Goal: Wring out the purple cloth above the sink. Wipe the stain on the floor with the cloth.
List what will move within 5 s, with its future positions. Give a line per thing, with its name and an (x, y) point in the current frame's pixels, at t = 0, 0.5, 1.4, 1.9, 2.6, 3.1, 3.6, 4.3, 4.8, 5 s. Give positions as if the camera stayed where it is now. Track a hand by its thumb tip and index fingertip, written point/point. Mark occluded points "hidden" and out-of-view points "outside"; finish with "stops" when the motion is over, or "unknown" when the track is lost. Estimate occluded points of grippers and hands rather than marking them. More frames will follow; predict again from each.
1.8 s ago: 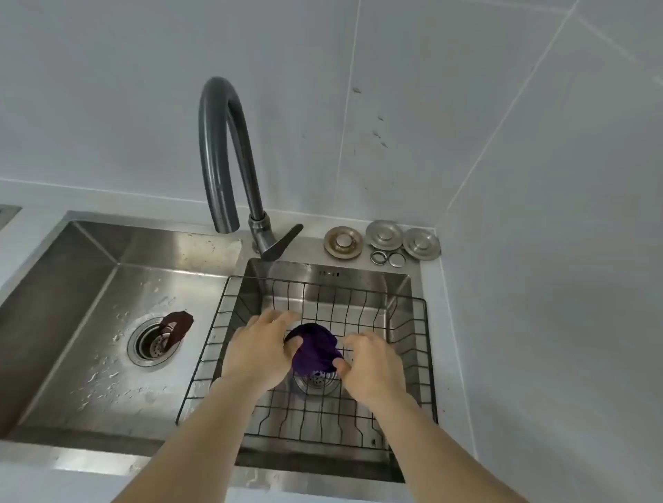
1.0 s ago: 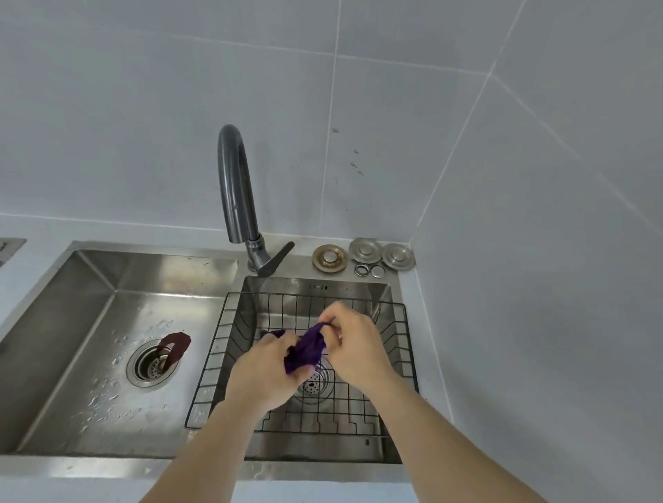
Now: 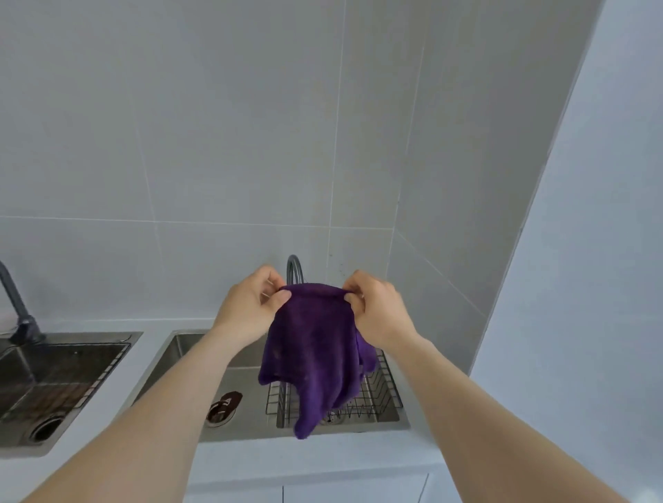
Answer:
purple cloth: (316, 351) (333, 407) outside outside outside outside outside outside outside outside
left hand: (287, 293)/(282, 294) (298, 330)/(297, 330) outside outside outside outside outside outside stops
right hand: (354, 294)/(348, 294) (405, 350)/(375, 333) outside outside outside outside outside outside outside outside

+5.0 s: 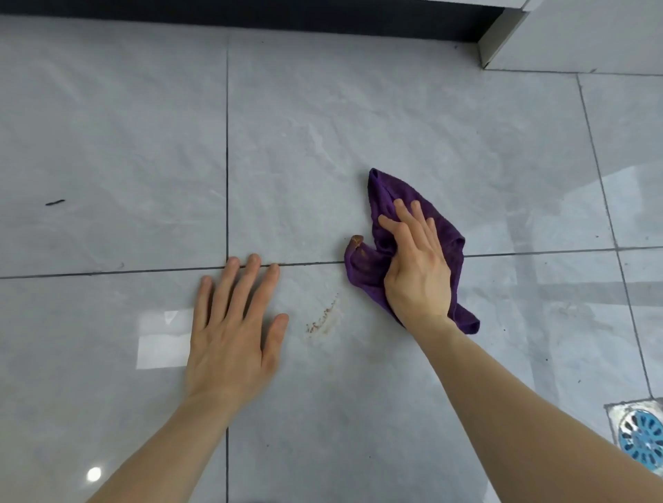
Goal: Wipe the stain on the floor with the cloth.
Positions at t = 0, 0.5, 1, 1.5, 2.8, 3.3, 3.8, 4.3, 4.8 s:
purple cloth: (409, 254) (365, 290) (344, 299) (392, 191) (356, 340) (362, 340) (362, 382) (360, 339) (401, 210)
left hand: (277, 312)/(267, 267) (275, 312)/(267, 268) (270, 312)/(267, 266) (273, 313)/(267, 268) (290, 315)/(265, 264) (285, 315)/(262, 264) (284, 314)/(261, 264) (279, 313)/(260, 264) (279, 319)/(260, 267)
right hand: (412, 252)/(388, 220) (371, 285)/(362, 249) (303, 321)/(297, 283) (357, 194)/(357, 162) (319, 373)/(301, 344) (378, 287)/(363, 303) (311, 391)/(320, 335) (314, 331)/(313, 290) (369, 188)/(371, 159)

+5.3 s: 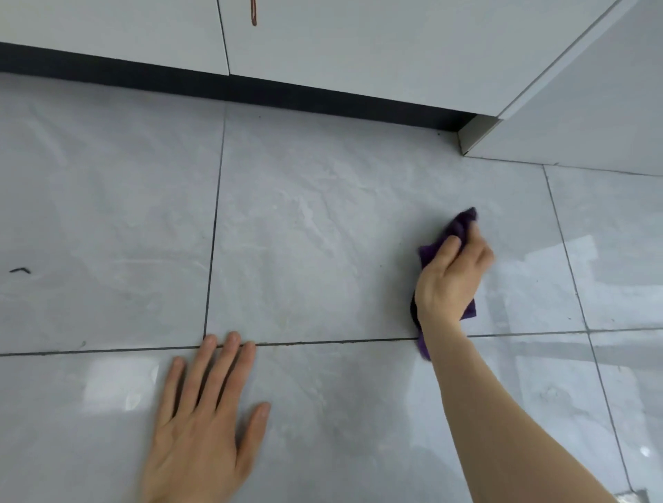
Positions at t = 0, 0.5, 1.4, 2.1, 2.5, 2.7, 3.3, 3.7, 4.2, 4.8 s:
purple cloth: (446, 278) (371, 273) (335, 466) (367, 458) (359, 482) outside (346, 339) (390, 394) outside outside
left hand: (256, 403)/(238, 345) (258, 402)/(238, 344) (241, 403)/(241, 345) (339, 462)/(348, 436) (280, 427)/(286, 374) (276, 423)/(273, 366) (275, 417)/(272, 361) (275, 418)/(271, 362) (294, 438)/(289, 379) outside/(462, 475)
right hand: (458, 239)/(469, 220) (334, 258)/(334, 230) (293, 484)/(312, 407) (357, 467)/(377, 426) outside/(360, 469) outside/(297, 498) (323, 363)/(330, 319) (374, 419)/(383, 374) outside/(375, 470) outside/(410, 462)

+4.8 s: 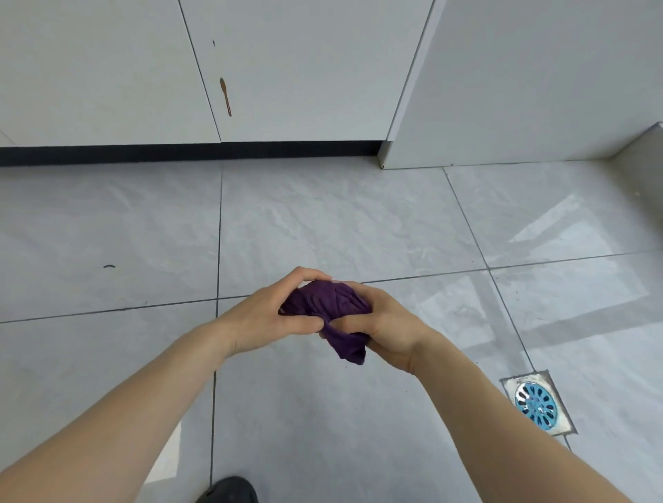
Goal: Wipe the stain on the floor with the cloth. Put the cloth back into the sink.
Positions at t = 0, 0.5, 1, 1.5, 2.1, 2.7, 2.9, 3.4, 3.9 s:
purple cloth: (329, 312) (320, 290) (320, 219) hidden hidden hidden hidden hidden hidden
left hand: (321, 325)/(333, 282) (281, 298)/(284, 272) (250, 223)/(261, 195) unknown
right hand: (333, 332)/(321, 300) (357, 297)/(349, 281) (376, 228)/(369, 211) unknown

